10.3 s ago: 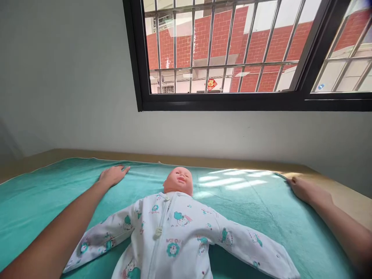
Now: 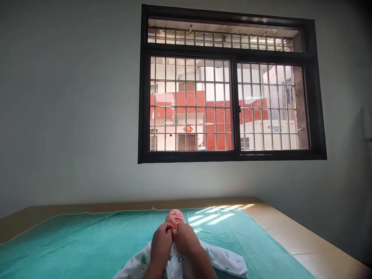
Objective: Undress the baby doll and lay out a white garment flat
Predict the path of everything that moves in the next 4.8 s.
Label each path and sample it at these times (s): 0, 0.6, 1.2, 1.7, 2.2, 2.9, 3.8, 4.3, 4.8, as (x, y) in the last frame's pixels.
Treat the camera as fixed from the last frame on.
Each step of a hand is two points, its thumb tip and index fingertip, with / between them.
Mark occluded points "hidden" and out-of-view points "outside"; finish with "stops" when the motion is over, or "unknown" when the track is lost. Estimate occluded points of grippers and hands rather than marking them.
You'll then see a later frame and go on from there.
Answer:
white printed baby shirt: (176, 263) (175, 262) (176, 270) (177, 271) (176, 271) (176, 273) (175, 274) outside outside
left hand: (168, 232)/(174, 232) (173, 233)/(171, 237) (179, 224)/(175, 226) (175, 224)/(177, 225) (171, 231)/(174, 236) (176, 229)/(177, 230) (176, 230)/(176, 227) (176, 226)/(174, 226) (174, 233)/(172, 225)
right hand: (174, 231)/(173, 237) (178, 233)/(179, 235) (176, 227)/(178, 233) (176, 230)/(177, 233) (175, 231)/(177, 234) (176, 228)/(177, 230) (173, 231)/(175, 231) (172, 239)/(171, 236) (174, 230)/(173, 232)

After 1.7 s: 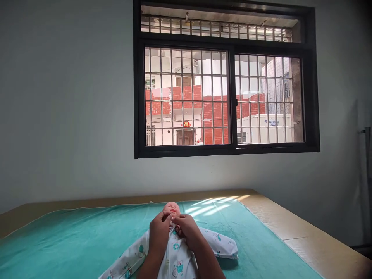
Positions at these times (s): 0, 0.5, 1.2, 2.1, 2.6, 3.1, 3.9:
white printed baby shirt: (174, 258) (174, 258) (173, 260) (172, 260) (173, 268) (172, 266) (172, 270)
left hand: (172, 214)/(173, 215) (168, 221)/(171, 226) (173, 219)/(174, 220) (172, 220)/(173, 218) (173, 216)/(171, 217) (171, 223)/(169, 215) (169, 229)/(169, 219)
right hand: (172, 220)/(174, 223) (172, 221)/(174, 224) (172, 218)/(174, 220) (169, 221)/(172, 222) (169, 229)/(167, 226) (171, 220)/(170, 222) (171, 219)/(172, 223)

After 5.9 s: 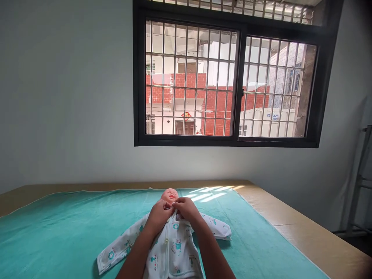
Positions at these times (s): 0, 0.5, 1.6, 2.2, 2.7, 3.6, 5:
left hand: (174, 207)/(172, 210) (171, 201)/(171, 204) (172, 202)/(171, 205) (170, 203)/(170, 206) (170, 203)/(170, 206) (171, 203)/(170, 204) (171, 200)/(169, 203)
right hand: (174, 206)/(173, 208) (173, 205)/(172, 207) (173, 205)/(174, 207) (172, 208)/(176, 209) (173, 208)/(175, 208) (171, 206)/(171, 206) (168, 210)/(169, 205)

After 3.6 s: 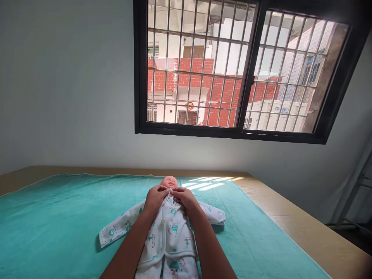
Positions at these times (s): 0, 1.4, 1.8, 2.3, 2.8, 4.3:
left hand: (170, 191)/(169, 192) (170, 188)/(168, 190) (167, 193)/(167, 190) (166, 193)/(165, 190) (166, 192)/(164, 187) (163, 196)/(170, 194)

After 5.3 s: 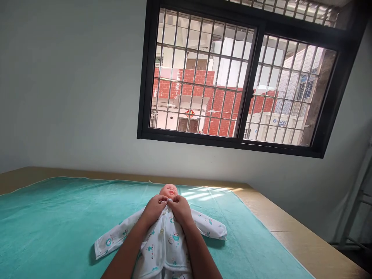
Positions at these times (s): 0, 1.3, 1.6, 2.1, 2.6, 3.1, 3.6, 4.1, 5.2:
left hand: (167, 202)/(171, 202) (170, 201)/(169, 206) (169, 200)/(168, 204) (168, 199)/(167, 201) (170, 199)/(168, 200) (169, 199)/(167, 199) (169, 202)/(166, 196) (169, 199)/(166, 195) (172, 202)/(170, 207)
right hand: (170, 201)/(171, 205) (172, 199)/(174, 204) (172, 198)/(174, 203) (171, 198)/(172, 200) (170, 200)/(169, 203) (169, 202)/(167, 204) (169, 203)/(163, 207) (176, 201)/(173, 201) (173, 201)/(174, 206)

